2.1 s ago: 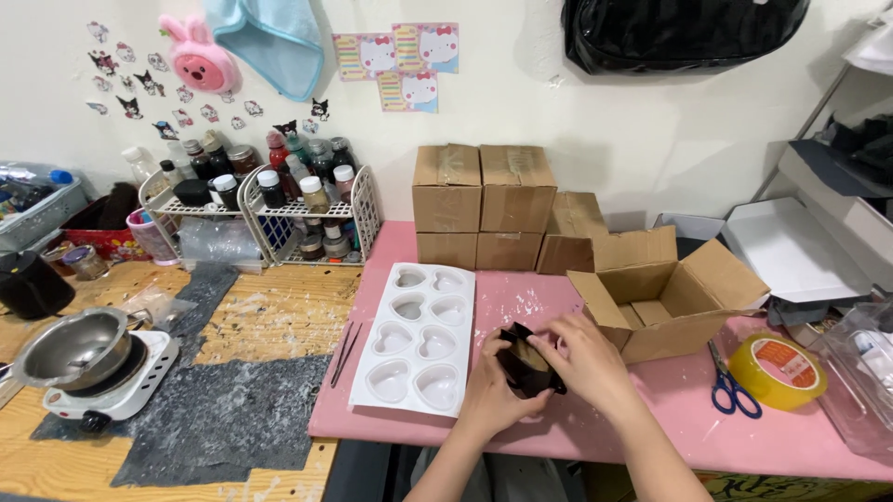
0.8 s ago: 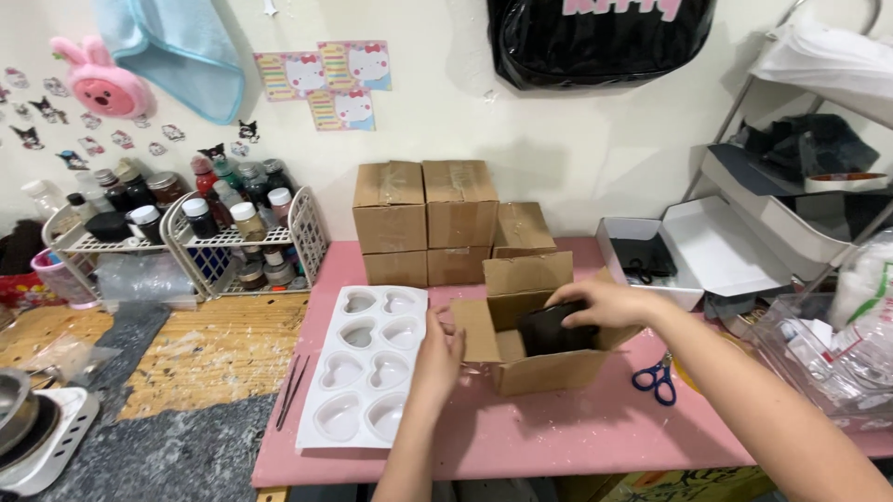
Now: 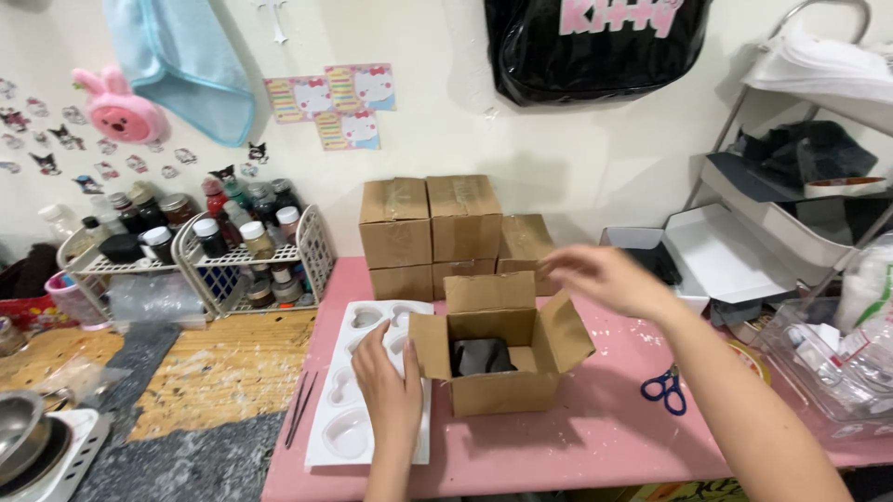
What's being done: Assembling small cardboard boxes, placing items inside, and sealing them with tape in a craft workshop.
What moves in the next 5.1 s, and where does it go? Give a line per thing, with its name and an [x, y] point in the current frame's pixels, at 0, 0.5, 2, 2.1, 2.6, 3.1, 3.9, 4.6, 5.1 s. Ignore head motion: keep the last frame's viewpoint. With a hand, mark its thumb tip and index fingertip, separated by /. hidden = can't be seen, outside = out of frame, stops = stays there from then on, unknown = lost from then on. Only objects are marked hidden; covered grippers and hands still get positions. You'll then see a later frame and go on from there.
brown cardboard box: [500, 356] [486, 353] [523, 309] stops
small black paper bag: [653, 262] [632, 264] [644, 239] [651, 235] [646, 241] [672, 226] [592, 305] [434, 403] [463, 393]
left hand: [410, 345]/[386, 323] [479, 410]/[435, 401] [605, 410]/[599, 376] [633, 372]/[629, 347] [636, 301]/[622, 282] [639, 298]/[622, 281] [588, 461]/[608, 440] [434, 423]/[403, 384] [411, 399]/[393, 373]
right hand: [556, 278]/[545, 263] [639, 280]/[637, 278] [668, 248]/[682, 242] [672, 250]/[685, 245] [668, 260]/[675, 256] [687, 258]/[699, 257] [626, 298]/[640, 303] [462, 428]/[466, 401] [501, 393]/[507, 362]

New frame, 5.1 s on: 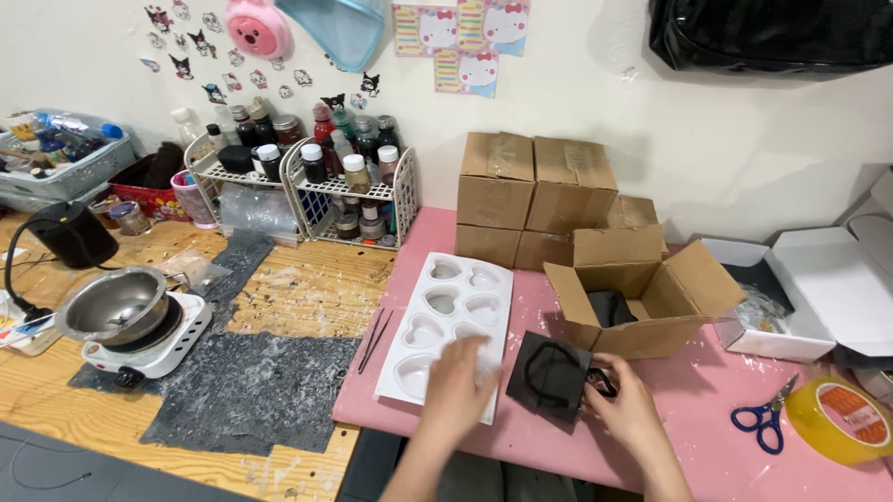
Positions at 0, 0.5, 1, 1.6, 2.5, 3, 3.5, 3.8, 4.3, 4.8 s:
small black paper bag: [548, 376] [513, 384] [513, 384] [513, 384] [513, 384] [513, 384] [542, 391] [577, 388] [556, 395] [558, 403]
white silicone heart mold: [449, 329] [456, 331] [453, 337] [449, 341] [452, 339] [455, 348] [443, 342] stops
pale gray heart-shaped piece: [445, 269] [445, 269] [442, 267] [444, 268] [447, 262] [487, 293] [632, 393] [635, 398] [583, 383] [573, 378]
left hand: [499, 370]/[484, 339] [433, 260]/[415, 268] [429, 260]/[423, 267] [426, 258]/[420, 267] [427, 258]/[420, 261] [441, 262]/[432, 249] [565, 440]/[556, 352] [593, 438]/[580, 345] [585, 435]/[550, 375] [555, 417]/[552, 387]
right hand: [587, 387]/[598, 356] [470, 301]/[467, 279] [453, 259]/[459, 254] [460, 256]/[465, 255] [455, 268]/[455, 257] [502, 296]/[502, 292] [649, 403]/[652, 398] [647, 414]/[651, 393] [592, 391]/[608, 381] [584, 380]/[592, 371]

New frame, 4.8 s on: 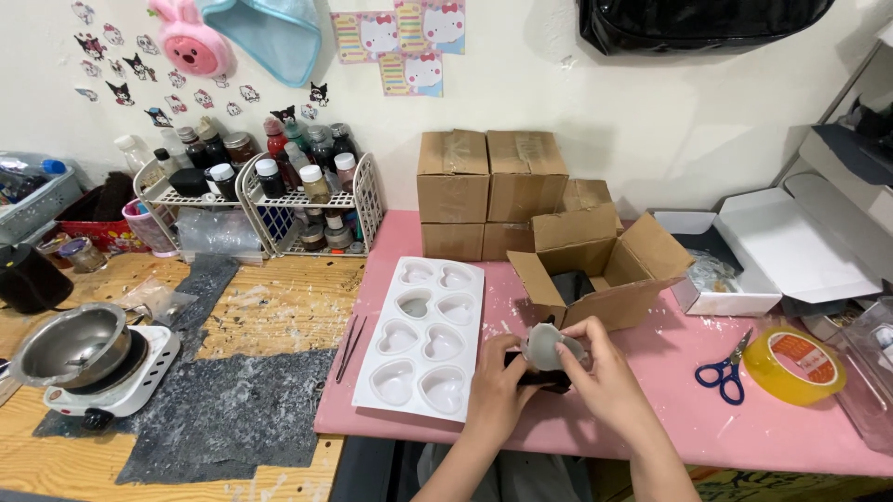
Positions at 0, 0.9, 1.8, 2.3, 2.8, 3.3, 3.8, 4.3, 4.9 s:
small black paper bag: [539, 374] [538, 383] [543, 394] stops
pale gray heart-shaped piece: [414, 304] [414, 304] [414, 304] [414, 304] [414, 304] [416, 295] [418, 298] [420, 304] [441, 268]
left hand: [537, 387]/[531, 358] [513, 399]/[520, 381] [523, 380]/[508, 335] [407, 285]/[385, 291] [400, 289]/[398, 296] [395, 283]/[395, 291] [399, 288]/[402, 300] [398, 289]/[390, 295] [413, 299]/[387, 291]
right hand: [560, 348]/[567, 338] [550, 346]/[551, 334] [550, 363]/[542, 334] [430, 282]/[424, 271] [424, 280]/[428, 274] [428, 284]/[415, 277] [439, 300]/[405, 288] [416, 318]/[416, 301] [448, 258]/[444, 254]

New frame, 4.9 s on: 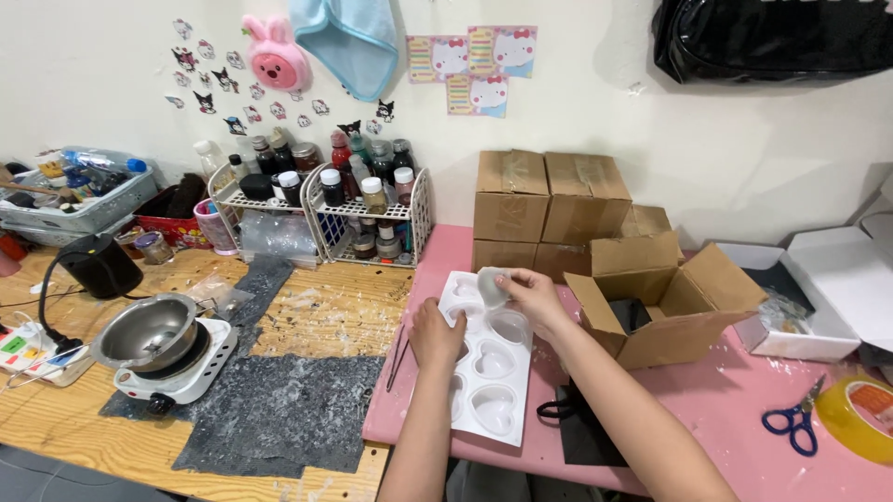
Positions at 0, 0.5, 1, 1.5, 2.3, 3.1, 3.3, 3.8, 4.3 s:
brown cardboard box: [656, 312] [656, 312] [656, 312] [656, 312] [656, 312] [656, 312] [656, 312] [665, 310] [661, 369]
small black paper bag: [590, 430] [590, 430] [611, 425] [625, 435] [618, 444] [634, 431] [634, 428] [839, 372] [741, 329]
pale gray heart-shaped piece: [493, 287] [592, 396] [666, 410] [660, 430] hidden hidden hidden hidden hidden
left hand: [462, 315]/[436, 305] [555, 397]/[546, 363] [596, 440]/[598, 404] [594, 445]/[599, 432] [601, 481]/[602, 461] [614, 424]/[622, 400] [619, 412]/[615, 398] [699, 385]/[677, 324] [618, 414]/[632, 387]
right hand: [500, 278]/[496, 274] [606, 394]/[596, 374] [683, 418]/[688, 397] [670, 441]/[669, 413] [632, 434]/[629, 422] [636, 435]/[633, 408] [633, 429]/[633, 402] [843, 399]/[866, 355] [716, 315]/[707, 292]

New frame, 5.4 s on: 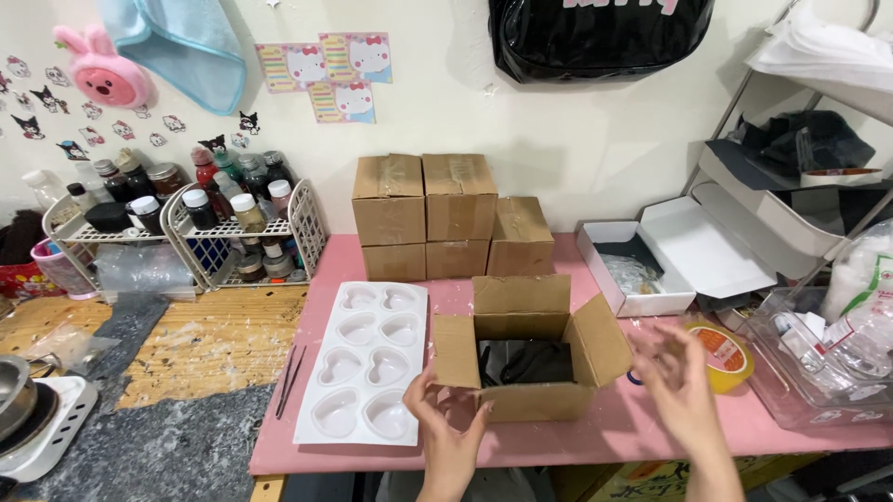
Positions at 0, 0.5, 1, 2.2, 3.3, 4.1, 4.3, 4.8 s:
brown cardboard box: [530, 363] [527, 359] [519, 359] [511, 359] [507, 357] [508, 362] stops
left hand: [489, 405]/[435, 366] [497, 393]/[490, 378] [489, 371]/[458, 327] [485, 348]/[472, 322] [474, 343]/[452, 324] [471, 330]/[430, 307] [463, 323]/[432, 304] [462, 329]/[460, 325]
right hand: [633, 364]/[650, 323] [572, 390]/[570, 374] [556, 368]/[594, 311] [548, 345]/[549, 339] [520, 345]/[536, 305] [485, 338]/[498, 301] [482, 332]/[494, 303] [482, 331]/[501, 308]

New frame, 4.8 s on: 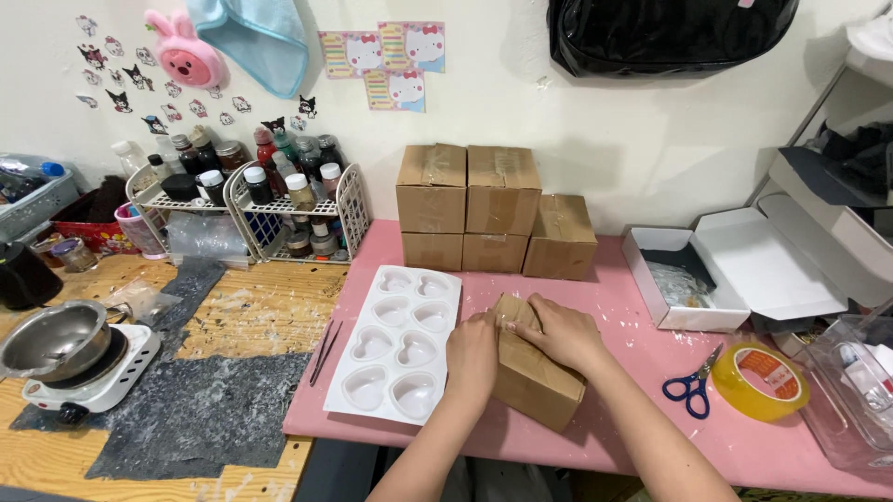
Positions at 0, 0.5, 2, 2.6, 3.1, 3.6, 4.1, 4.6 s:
brown cardboard box: [534, 365] [526, 367] [542, 360] [538, 354] [536, 356] [542, 356] [538, 330] [538, 330]
white silicone heart mold: [396, 342] [396, 342] [396, 342] [396, 342] [396, 342] [396, 342] [416, 342] [393, 349]
left hand: [491, 324]/[489, 319] [503, 311]/[492, 324] [502, 308]/[496, 305] [496, 328]/[482, 307] [491, 327]/[488, 302] [406, 325]/[369, 308] [395, 304]/[371, 306] [360, 300]/[345, 286]
right hand: [511, 328]/[533, 307] [521, 332]/[537, 303] [587, 342]/[580, 310] [566, 335]/[585, 293] [563, 404]/[577, 317] [563, 397]/[581, 324] [567, 376]/[606, 313] [439, 420]/[448, 411]

